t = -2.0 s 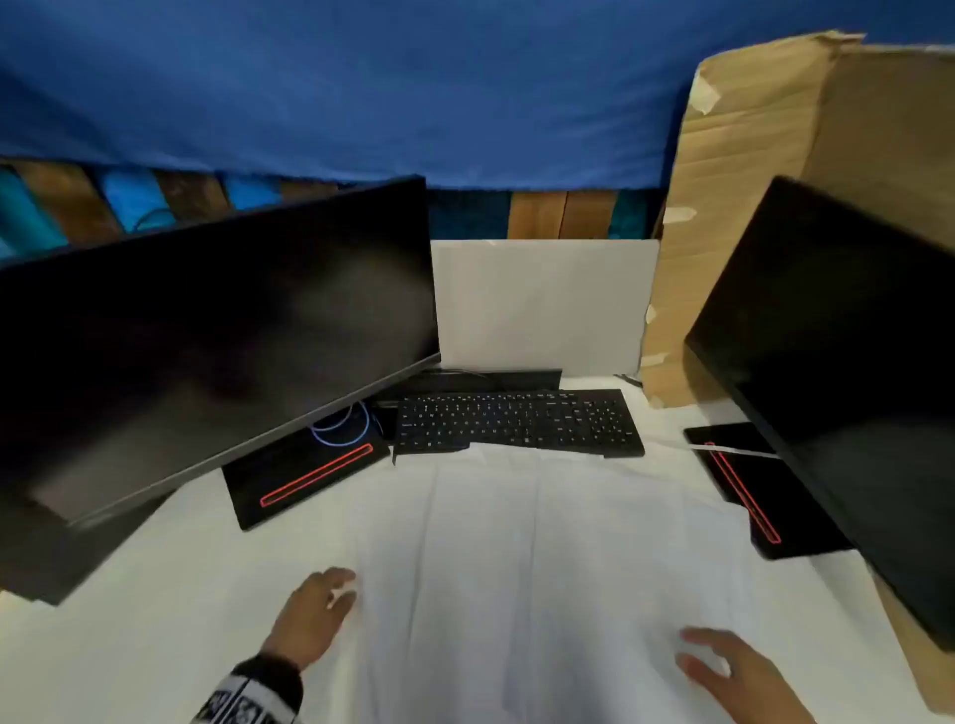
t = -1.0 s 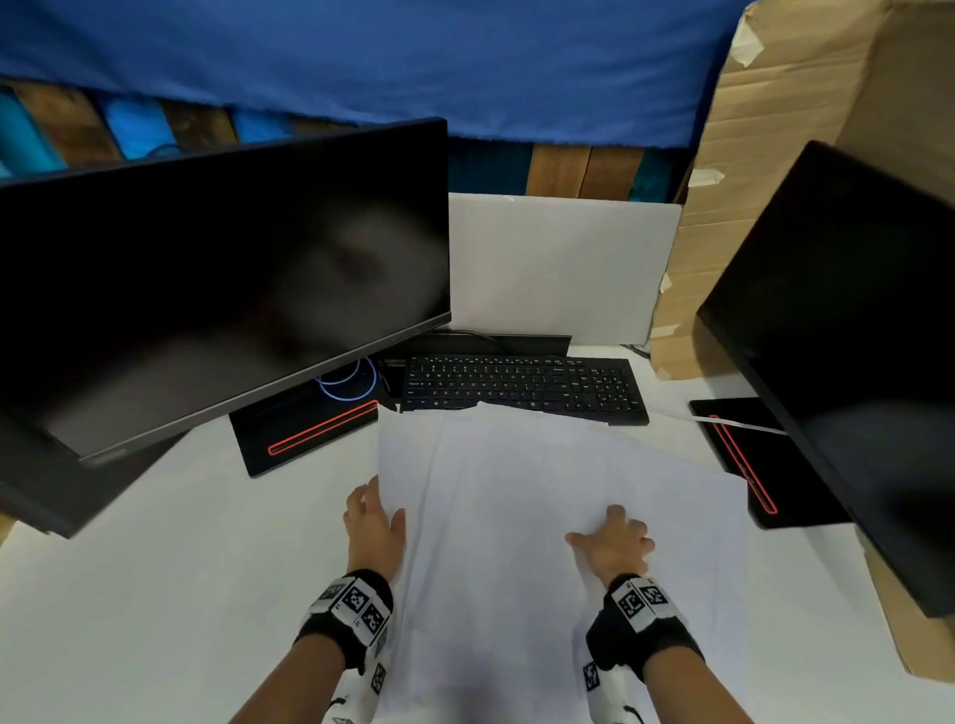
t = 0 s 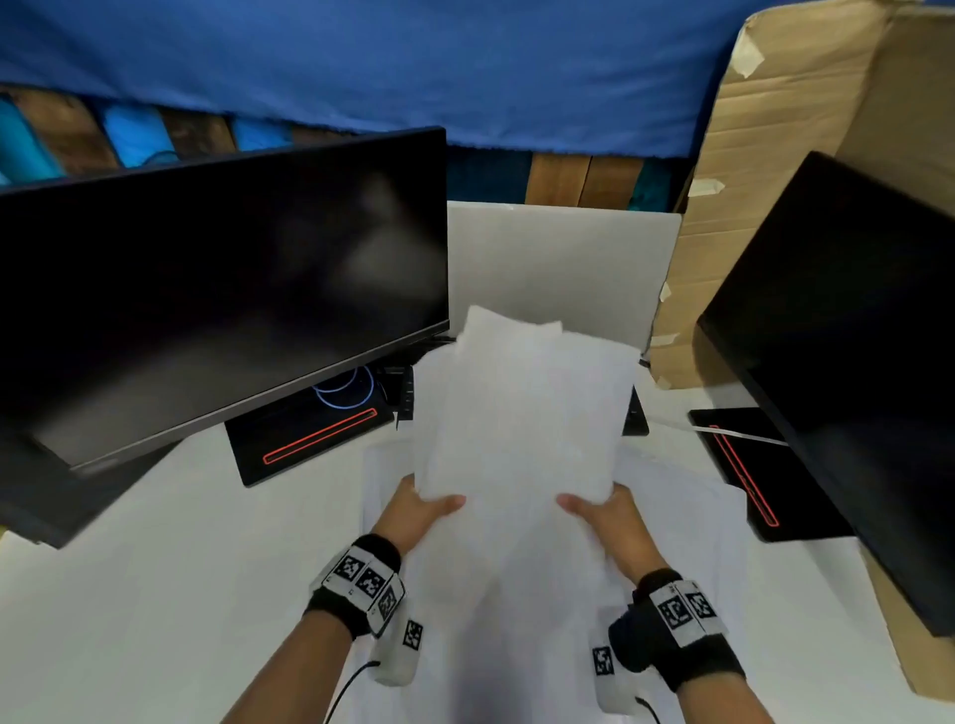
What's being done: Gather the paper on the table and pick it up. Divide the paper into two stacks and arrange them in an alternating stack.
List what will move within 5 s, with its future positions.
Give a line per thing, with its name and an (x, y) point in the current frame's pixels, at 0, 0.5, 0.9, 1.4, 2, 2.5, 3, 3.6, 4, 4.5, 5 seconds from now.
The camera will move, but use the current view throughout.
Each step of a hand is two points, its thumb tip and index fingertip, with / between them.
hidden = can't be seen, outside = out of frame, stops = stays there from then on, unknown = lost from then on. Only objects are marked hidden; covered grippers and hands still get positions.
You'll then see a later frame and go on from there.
stack of white paper: (515, 463) (507, 463) (450, 448) (426, 455) (431, 461) (532, 431) (521, 473) (571, 454) (577, 466) (571, 465) (580, 459)
batch of white sheets: (686, 537) (686, 537) (615, 596) (600, 566) (644, 446) hidden hidden hidden hidden hidden hidden
batch of white sheets: hidden hidden hidden hidden hidden hidden hidden (416, 557) (417, 471) (397, 464) (391, 429)
left hand: (465, 494)/(442, 468) (454, 463)/(442, 441) (393, 479)/(395, 473) (367, 483)/(367, 471) (401, 476)/(406, 462) (473, 466)/(457, 436) (470, 463)/(462, 443) (397, 535)/(395, 528) (355, 483)/(357, 479) (340, 476)/(339, 479) (309, 452)/(316, 454)
right hand: (557, 498)/(561, 480) (558, 476)/(563, 443) (666, 586)/(744, 589) (684, 543)/(699, 534) (693, 439)/(703, 421) (598, 460)/(617, 419) (566, 509)/(572, 490) (601, 518)/(608, 505) (617, 513)/(622, 504) (621, 502)/(625, 497) (624, 494)/(627, 495)

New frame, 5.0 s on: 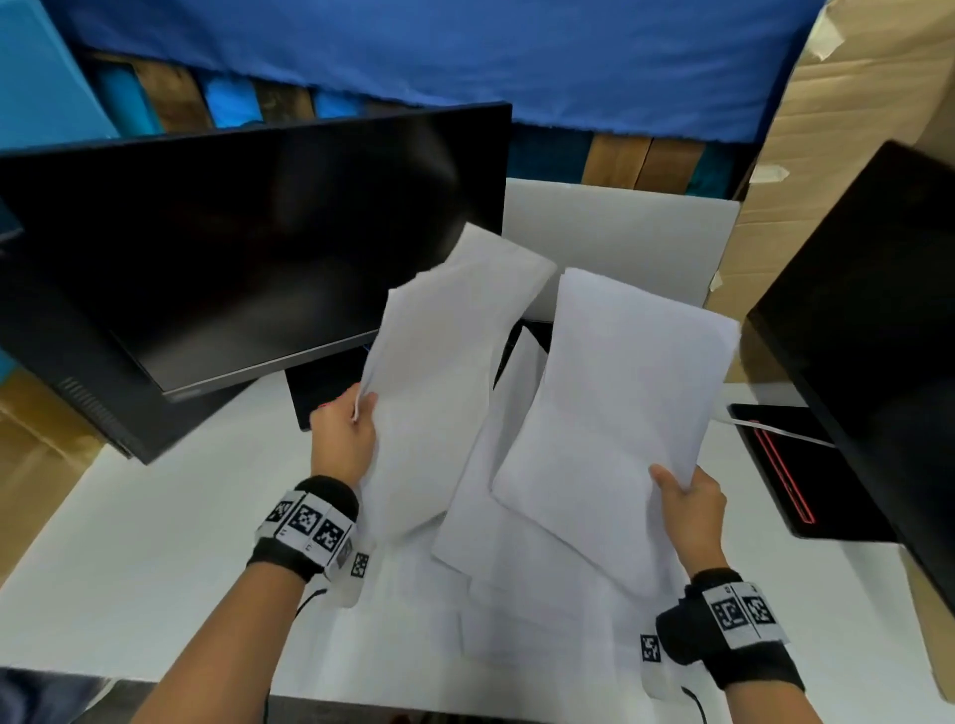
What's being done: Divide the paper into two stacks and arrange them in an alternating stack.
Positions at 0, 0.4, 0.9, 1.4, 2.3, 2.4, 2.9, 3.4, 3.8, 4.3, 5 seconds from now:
stack of white paper: (615, 430) (622, 416) (543, 404) (541, 417) (445, 421) (425, 424) (404, 429) (401, 436) (394, 418) (408, 410) (375, 388)
batch of white sheets: (440, 381) (412, 272) hidden hidden hidden hidden hidden hidden hidden hidden hidden
batch of white sheets: hidden hidden hidden hidden (576, 487) (568, 488) (544, 487) (561, 475) (620, 418) (613, 469) (629, 416)
left hand: (368, 392)/(372, 396) (334, 316)/(340, 328) (477, 389)/(479, 374) (506, 389)/(493, 347) (389, 430)/(395, 422) (370, 437)/(373, 428) (348, 447)/(352, 440) (350, 453)/(355, 447) (346, 438)/(348, 434) (358, 422)/(355, 410) (337, 403)/(334, 396)
right hand: (656, 466)/(659, 469) (663, 442)/(667, 432) (587, 409)/(601, 380) (594, 405)/(617, 371) (595, 480)/(651, 475) (578, 508)/(654, 489) (557, 506)/(586, 500) (597, 496)/(609, 490) (679, 453)/(690, 441) (671, 495)/(679, 486) (698, 463)/(700, 446)

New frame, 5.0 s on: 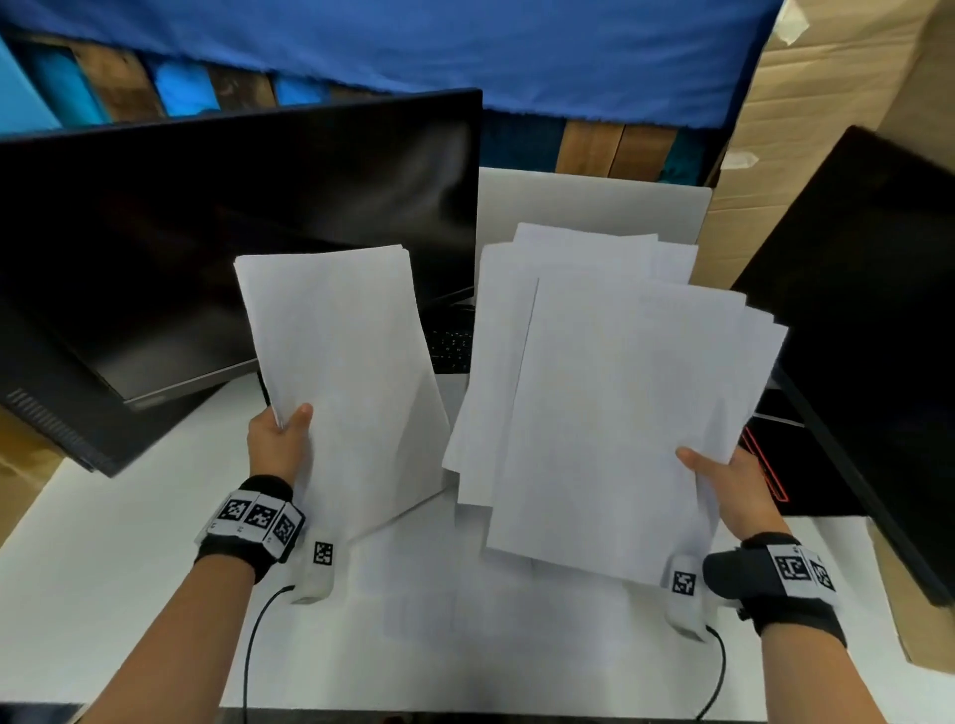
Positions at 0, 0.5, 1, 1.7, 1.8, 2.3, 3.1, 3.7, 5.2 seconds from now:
stack of white paper: (351, 388) (497, 406) (524, 412) (529, 403) (524, 413) (524, 425) (647, 402) (671, 386) (532, 383)
batch of white sheets: hidden hidden hidden hidden hidden (510, 611) (454, 514) (468, 469) hidden
left hand: (312, 405)/(309, 398) (418, 361)/(438, 360) (462, 411)/(453, 367) (483, 372)/(479, 333) (471, 362)/(476, 329) (475, 388)/(478, 341) (403, 487)/(389, 480) (403, 472)/(399, 464) (478, 399)/(461, 349)
right hand: (678, 450)/(679, 433) (553, 445)/(556, 422) (579, 413)/(596, 379) (588, 384)/(608, 348) (597, 385)/(614, 347) (592, 388)/(613, 348) (651, 469)/(657, 462) (686, 450)/(692, 440) (588, 406)/(604, 371)

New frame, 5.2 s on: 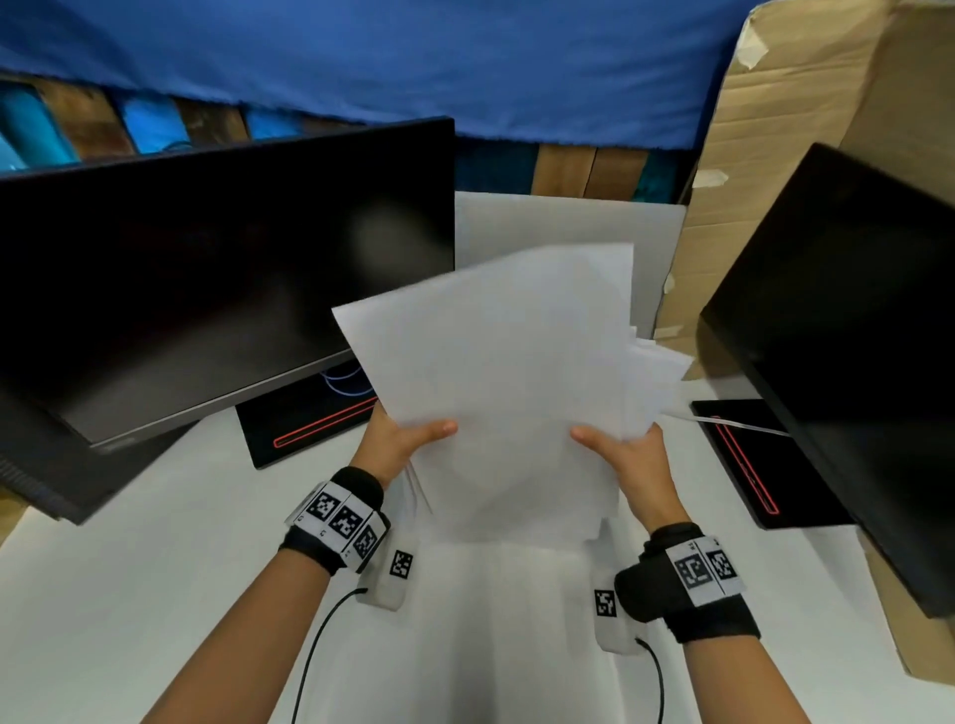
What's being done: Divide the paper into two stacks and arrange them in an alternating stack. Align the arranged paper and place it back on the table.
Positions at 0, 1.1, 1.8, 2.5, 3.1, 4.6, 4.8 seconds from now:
stack of white paper: (515, 411) (508, 442) (505, 422) (506, 432) (593, 389) (518, 455) (518, 444)
left hand: (460, 432)/(441, 379) (464, 392)/(453, 358) (427, 319)/(449, 311) (468, 420)/(458, 384) (416, 428)/(420, 425) (433, 448)/(432, 430) (431, 431)/(429, 414)
right hand: (573, 431)/(588, 394) (556, 383)/(575, 353) (610, 336)/(590, 341) (508, 387)/(509, 349) (697, 339)/(692, 338) (613, 456)/(619, 440) (613, 449)/(627, 441)

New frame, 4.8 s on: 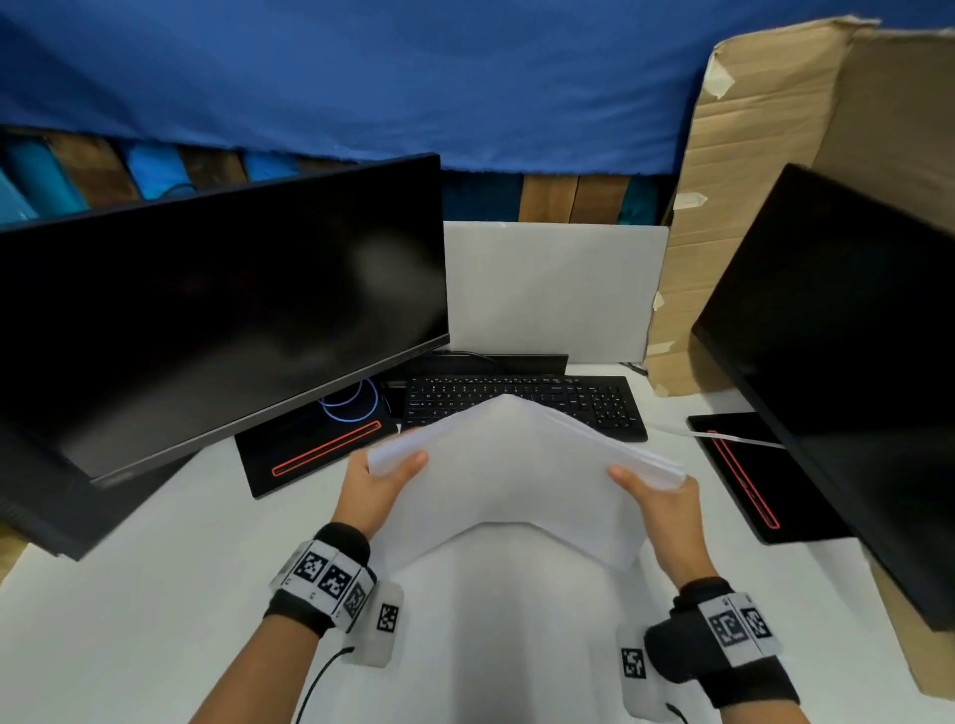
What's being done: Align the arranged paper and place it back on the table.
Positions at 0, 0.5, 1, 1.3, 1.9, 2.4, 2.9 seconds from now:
stack of white paper: (510, 466) (523, 466) (559, 433) (528, 435) (504, 471) (477, 559) (473, 561)
left hand: (424, 455)/(421, 439) (445, 437)/(428, 449) (419, 365)/(434, 367) (479, 407)/(467, 372) (466, 436)/(455, 404) (426, 535)/(418, 511) (412, 541)/(398, 501)
right hand: (605, 468)/(620, 460) (606, 429)/(622, 397) (621, 396)/(628, 389) (591, 425)/(605, 390) (558, 443)/(570, 423) (525, 552)/(534, 524) (532, 552)/(537, 523)

